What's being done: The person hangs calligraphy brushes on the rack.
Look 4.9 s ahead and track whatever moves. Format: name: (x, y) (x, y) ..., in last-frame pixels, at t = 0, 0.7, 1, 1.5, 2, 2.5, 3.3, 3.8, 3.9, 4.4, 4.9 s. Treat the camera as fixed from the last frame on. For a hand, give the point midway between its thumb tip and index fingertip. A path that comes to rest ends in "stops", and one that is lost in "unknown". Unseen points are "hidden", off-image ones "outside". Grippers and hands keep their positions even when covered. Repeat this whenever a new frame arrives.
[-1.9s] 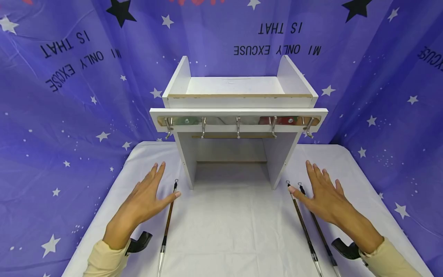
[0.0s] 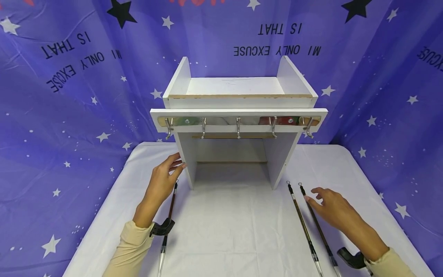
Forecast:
brown calligraphy brush: (318, 226) (318, 226) (318, 226) (318, 226) (318, 226) (318, 226) (318, 227) (320, 226) (321, 225) (326, 209) (331, 195)
right hand: (309, 196) (310, 208) (311, 210) (311, 213) (311, 215) (312, 217) (314, 217) (316, 216) (317, 215) (323, 202) (332, 185)

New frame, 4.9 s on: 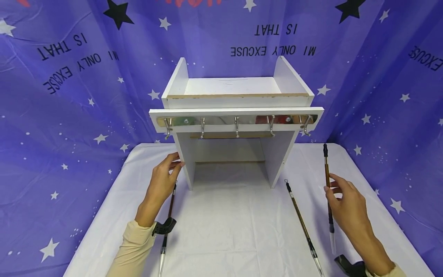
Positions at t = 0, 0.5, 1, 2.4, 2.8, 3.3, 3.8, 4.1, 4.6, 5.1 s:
brown calligraphy brush: (328, 192) (331, 178) (318, 174) (282, 182) (280, 182) (279, 183) (277, 184) (275, 183) (271, 179) (269, 172)
right hand: (329, 183) (333, 172) (320, 172) (283, 178) (281, 180) (279, 182) (277, 180) (275, 180) (270, 177) (269, 173)

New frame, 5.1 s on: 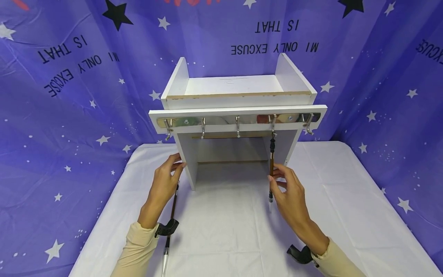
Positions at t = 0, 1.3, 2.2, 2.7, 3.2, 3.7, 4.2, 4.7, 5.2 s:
brown calligraphy brush: (271, 172) (268, 164) stops
right hand: (271, 173) (268, 168) (282, 171) (298, 178) (301, 188) (303, 200) (303, 206) (304, 209) (303, 211)

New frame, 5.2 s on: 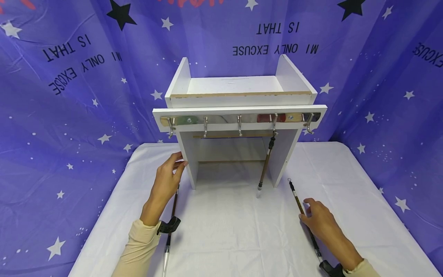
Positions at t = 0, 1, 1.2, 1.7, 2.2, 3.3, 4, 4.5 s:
brown calligraphy brush with white label: (307, 224) (308, 224) (308, 223) (308, 223) (308, 222) (308, 212) (307, 201) (315, 189)
right hand: (303, 210) (302, 212) (302, 211) (302, 211) (303, 211) (305, 202) (306, 192) (315, 182)

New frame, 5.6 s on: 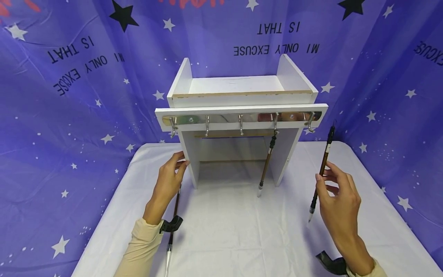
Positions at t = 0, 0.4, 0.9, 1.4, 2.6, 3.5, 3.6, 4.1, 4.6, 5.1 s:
brown calligraphy brush with white label: (321, 173) (311, 173) (298, 173) (282, 172) (258, 180) (254, 181) (254, 180) (250, 179) (246, 175) (242, 169)
right hand: (324, 170) (313, 171) (298, 173) (282, 173) (256, 179) (252, 179) (252, 179) (248, 177) (244, 176) (240, 172)

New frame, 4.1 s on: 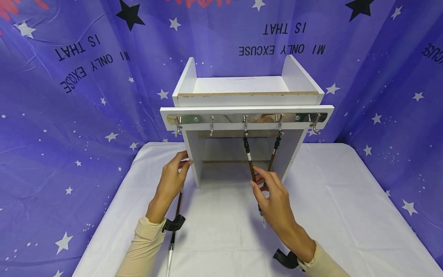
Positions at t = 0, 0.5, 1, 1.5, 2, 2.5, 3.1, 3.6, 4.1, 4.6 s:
brown calligraphy brush with white label: (254, 179) (250, 175) (245, 169) (242, 165) stops
right hand: (252, 177) (248, 176) (243, 172) (240, 168) (239, 167) (242, 167) (278, 168) (310, 149) (299, 154) (294, 157)

